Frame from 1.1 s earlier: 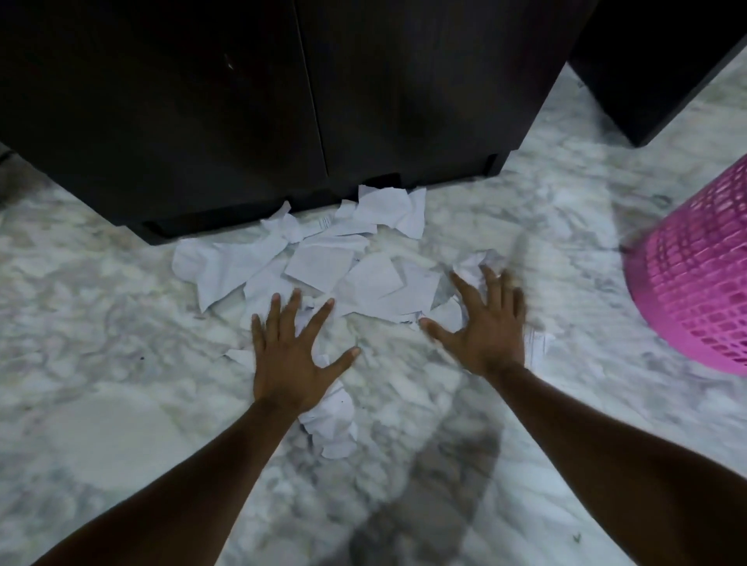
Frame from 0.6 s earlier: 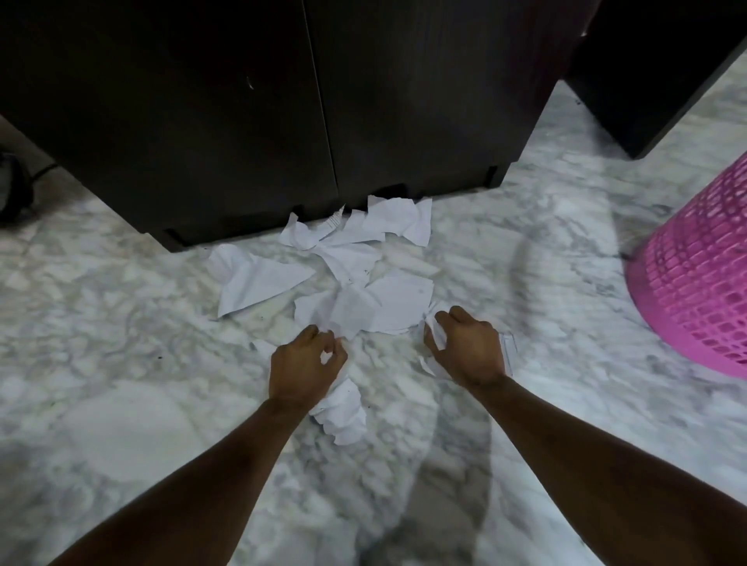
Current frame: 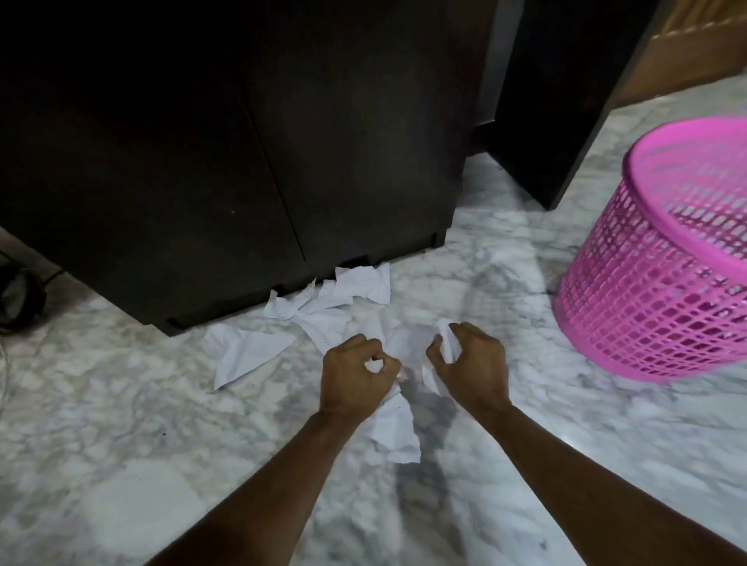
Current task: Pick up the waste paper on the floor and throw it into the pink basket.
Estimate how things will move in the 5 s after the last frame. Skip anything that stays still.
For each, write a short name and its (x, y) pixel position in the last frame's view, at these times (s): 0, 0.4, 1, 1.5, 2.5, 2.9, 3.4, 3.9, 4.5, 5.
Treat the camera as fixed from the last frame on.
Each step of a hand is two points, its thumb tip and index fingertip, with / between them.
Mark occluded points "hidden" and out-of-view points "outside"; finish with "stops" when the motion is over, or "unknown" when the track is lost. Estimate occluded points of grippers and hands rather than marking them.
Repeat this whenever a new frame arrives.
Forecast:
bunch of white paper scraps: (388, 403) (611, 170) outside outside stops
bunch of white paper scraps: (444, 354) outside outside outside hidden hidden hidden hidden hidden hidden
bunch of white paper scraps: (251, 347) (251, 347) (251, 347) (251, 347) (251, 347) (270, 330) (288, 331) (278, 326) (291, 338) (406, 302)
bunch of white paper scraps: (403, 341) (403, 341) (403, 341) (403, 341) (403, 341) (353, 346) (357, 312) (345, 288) (353, 307) (457, 275)
left hand: (384, 359)/(375, 371) (600, 198)/(582, 215) outside/(727, 222) outside (315, 341)/(276, 318) (324, 316)/(283, 299) (298, 337)/(288, 344) (300, 337)/(291, 341) (299, 345)/(292, 343) (404, 315)/(393, 310)
right hand: (438, 341)/(446, 351) (705, 167)/(696, 186) outside outside (408, 363)/(444, 328) (330, 353)/(380, 308) (363, 318)/(375, 314) (314, 305)/(357, 274) (358, 325)/(363, 314) (439, 297)/(457, 290)

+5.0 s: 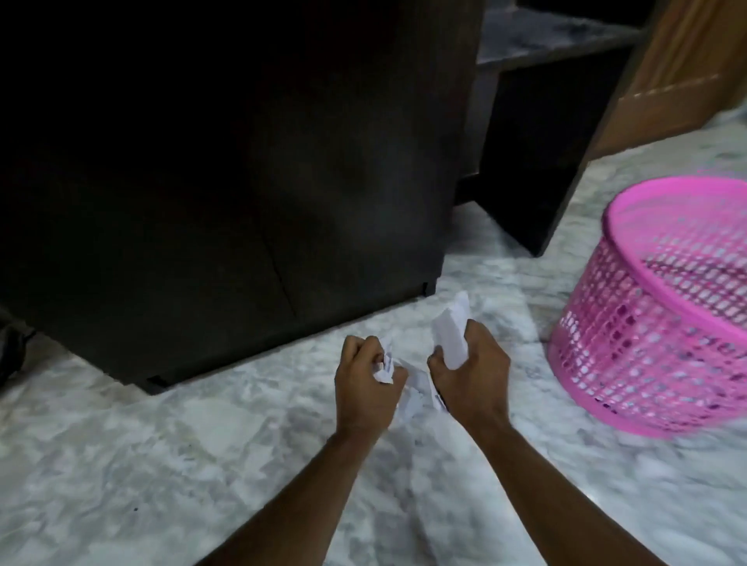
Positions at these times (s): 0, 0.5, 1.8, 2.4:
pink plastic basket: (659, 309) (659, 309) (553, 268) (518, 251)
bunch of white paper scraps: (394, 379) outside hidden hidden
bunch of white paper scraps: (451, 336) outside hidden hidden
left hand: (399, 370)/(386, 367) outside (567, 223)/(544, 229) (523, 200)/(486, 225)
right hand: (434, 353)/(452, 346) outside (739, 252)/(733, 270) (641, 213)/(641, 239)

